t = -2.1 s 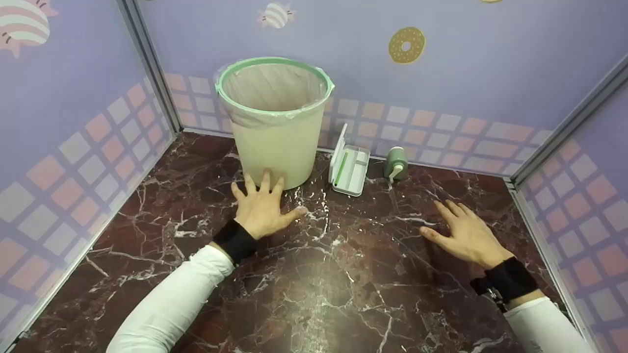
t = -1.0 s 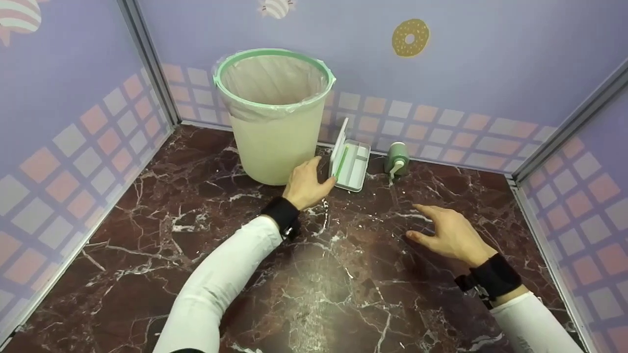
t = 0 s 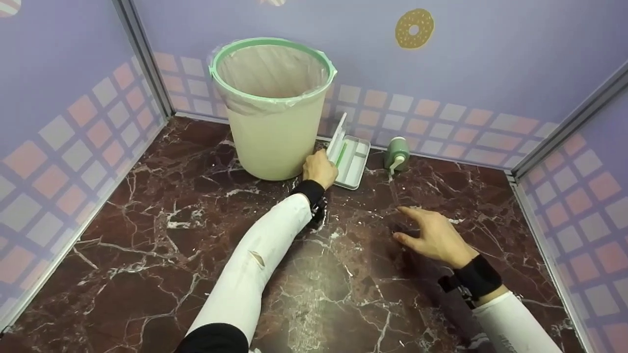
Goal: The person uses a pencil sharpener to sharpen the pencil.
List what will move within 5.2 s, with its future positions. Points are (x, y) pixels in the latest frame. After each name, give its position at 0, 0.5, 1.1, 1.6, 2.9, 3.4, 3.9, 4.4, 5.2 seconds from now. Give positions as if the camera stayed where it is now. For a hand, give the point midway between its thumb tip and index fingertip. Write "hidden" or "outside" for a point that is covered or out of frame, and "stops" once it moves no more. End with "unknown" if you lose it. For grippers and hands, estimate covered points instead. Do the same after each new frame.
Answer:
white hinged pencil case: (348, 162) (347, 167) (346, 176) (345, 182) (348, 201) (349, 209) (348, 218) (342, 222) (324, 228)
green pencil: (339, 159) (337, 163) (337, 173) (338, 179) (342, 198) (341, 208) (338, 220) (332, 227) (313, 235)
left hand: (325, 158) (325, 160) (323, 167) (320, 173) (319, 186) (320, 188) (317, 194) (309, 193) (290, 199)
right hand: (393, 216) (388, 217) (384, 214) (380, 216) (363, 201) (358, 205) (353, 217) (348, 227) (334, 231)

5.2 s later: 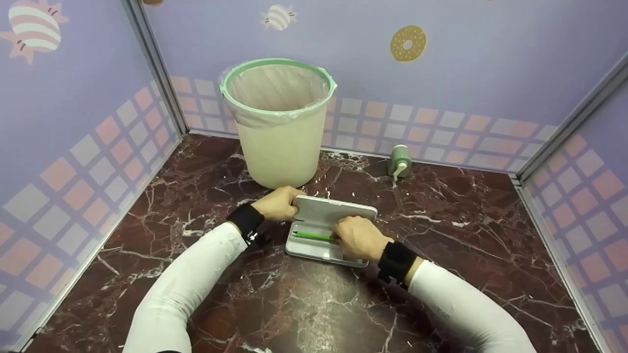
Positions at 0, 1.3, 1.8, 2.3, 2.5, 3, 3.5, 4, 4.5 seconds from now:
green pencil: (318, 237) (341, 202) (342, 193) (341, 189) (337, 193) (340, 191) (342, 204) (347, 216) (349, 221)
left hand: (297, 206) (300, 190) (339, 192) (344, 187) (344, 185) (342, 192) (344, 205) (348, 216) (351, 222)
right hand: (340, 236) (344, 208) (347, 203) (340, 209) (346, 208) (379, 176) (396, 162) (401, 155) (398, 152)

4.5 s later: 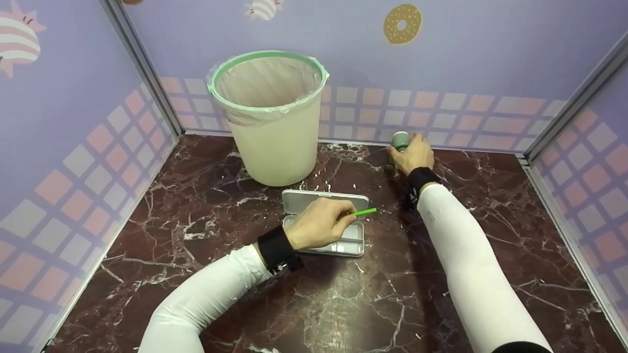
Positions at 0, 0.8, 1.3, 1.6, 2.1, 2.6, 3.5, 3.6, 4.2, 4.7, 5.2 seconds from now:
green pencil: (350, 216) (347, 218) (349, 220) (350, 221) (350, 225) (349, 226) (349, 227) (349, 229) (354, 229) (358, 233) (359, 236)
green hand-crank pencil sharpener: (401, 147) (401, 144) (400, 145) (400, 145) (396, 152) (397, 157) (403, 208) (401, 215) (397, 238) stops
left hand: (352, 216) (350, 219) (351, 221) (351, 222) (352, 225) (351, 226) (350, 226) (350, 227) (353, 228) (353, 234) (356, 237)
right hand: (398, 139) (395, 140) (392, 141) (392, 140) (388, 147) (389, 151) (392, 204) (391, 211) (384, 234) stops

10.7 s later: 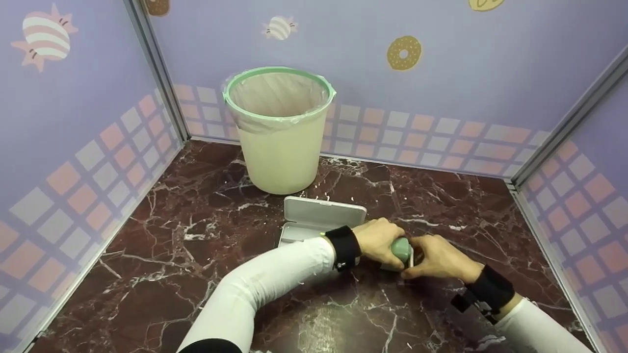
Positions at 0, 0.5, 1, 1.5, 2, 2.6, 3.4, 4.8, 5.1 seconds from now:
right hand: (399, 260) (403, 267) (414, 271) (420, 258) (417, 240) (415, 258) (415, 273) (417, 239) (417, 246)

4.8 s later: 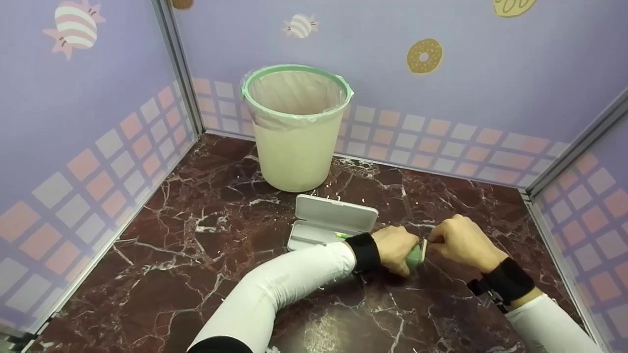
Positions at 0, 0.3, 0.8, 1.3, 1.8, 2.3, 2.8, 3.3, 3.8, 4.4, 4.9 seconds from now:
right hand: (428, 245) (427, 251) (420, 268) (415, 275) (427, 277) (429, 263) (427, 258) (427, 253) (427, 247) (422, 267) (422, 278)

